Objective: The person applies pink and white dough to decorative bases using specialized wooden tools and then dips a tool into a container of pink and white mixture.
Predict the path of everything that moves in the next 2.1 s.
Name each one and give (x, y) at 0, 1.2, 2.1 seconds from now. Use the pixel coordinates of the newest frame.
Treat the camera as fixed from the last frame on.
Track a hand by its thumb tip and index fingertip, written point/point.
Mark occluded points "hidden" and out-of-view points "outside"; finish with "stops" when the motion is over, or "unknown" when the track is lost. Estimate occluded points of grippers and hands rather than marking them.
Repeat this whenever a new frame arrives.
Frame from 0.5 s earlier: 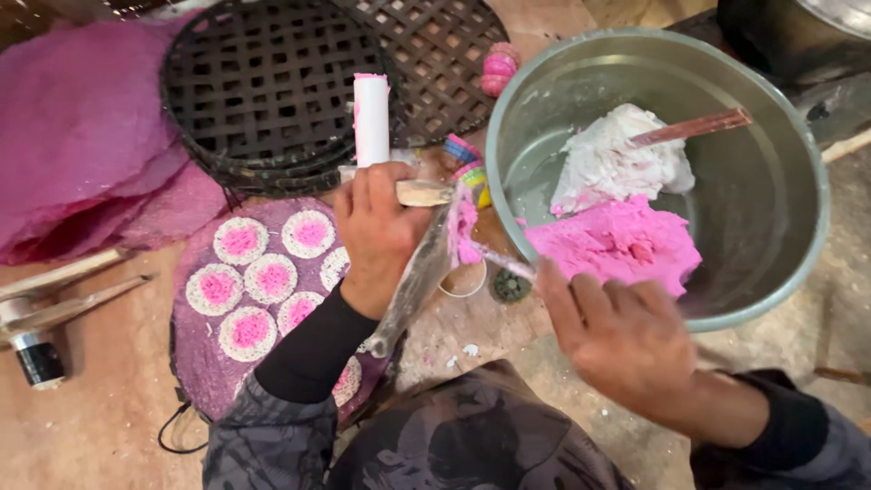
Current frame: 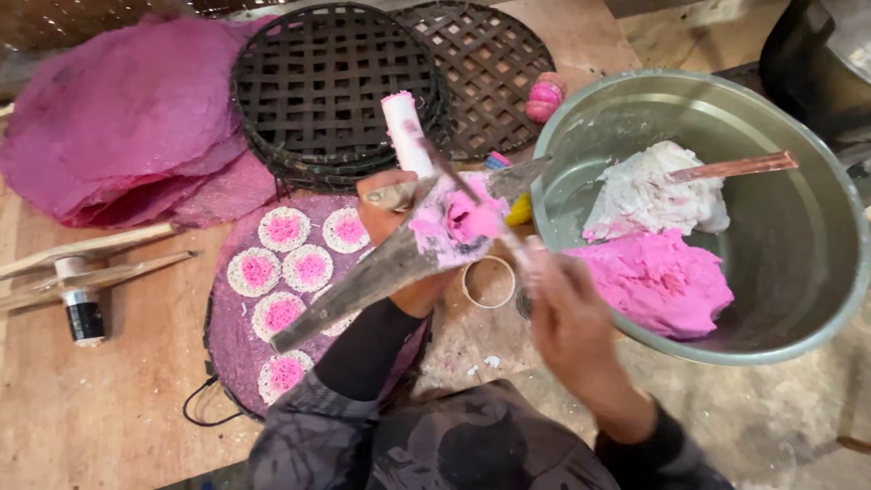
wooden dough press with barrel hole: (456, 220) (321, 189) (310, 265)
wooden-handled white plunger: (415, 166) (393, 141) (513, 248)
flat dough spatula: (483, 211) (681, 276) (680, 325)
left hand: (471, 198)/(446, 186) (338, 203)/(357, 177) (338, 250)/(337, 242)
right hand: (536, 284)/(539, 242) (738, 322)/(737, 302) (529, 241)/(490, 252)

